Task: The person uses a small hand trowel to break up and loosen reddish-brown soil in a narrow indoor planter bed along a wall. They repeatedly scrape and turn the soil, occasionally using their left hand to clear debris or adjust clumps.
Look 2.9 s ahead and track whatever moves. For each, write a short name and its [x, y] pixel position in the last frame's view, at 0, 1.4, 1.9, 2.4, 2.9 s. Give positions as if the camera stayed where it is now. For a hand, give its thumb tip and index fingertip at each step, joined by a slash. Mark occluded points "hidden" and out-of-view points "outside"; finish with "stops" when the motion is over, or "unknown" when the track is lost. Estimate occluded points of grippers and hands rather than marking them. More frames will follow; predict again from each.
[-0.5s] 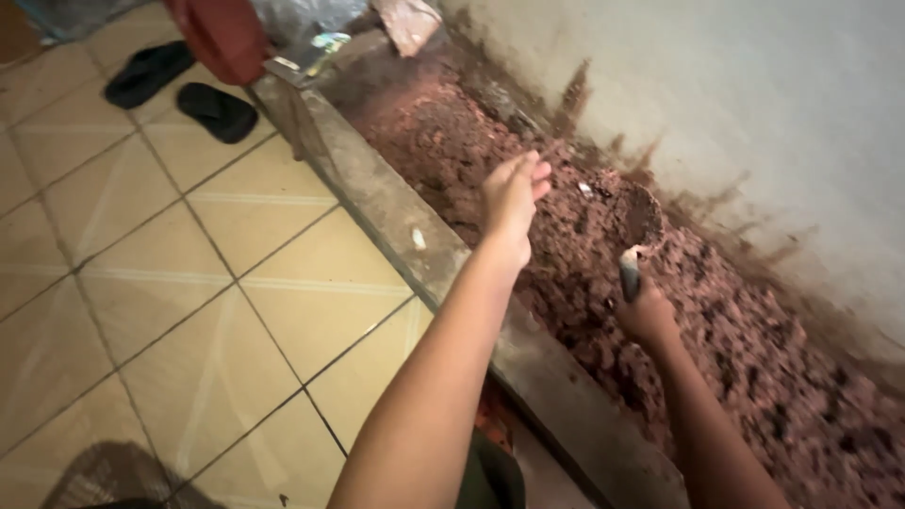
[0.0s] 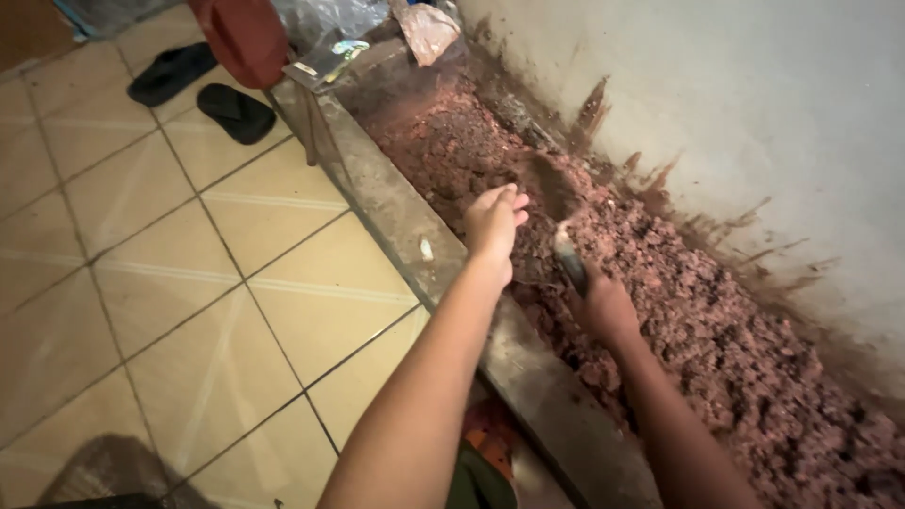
small hand trowel: [563, 223] [751, 386] [716, 357] [580, 296] [591, 314]
left hand: [512, 187]/[513, 184] [599, 198]/[601, 193] [547, 187]/[545, 181] [552, 188]/[550, 182] [552, 191]/[554, 183]
right hand: [566, 295]/[578, 269] [715, 440]/[746, 436] [670, 410]/[698, 397] [582, 366]/[591, 338] [634, 388]/[622, 367]

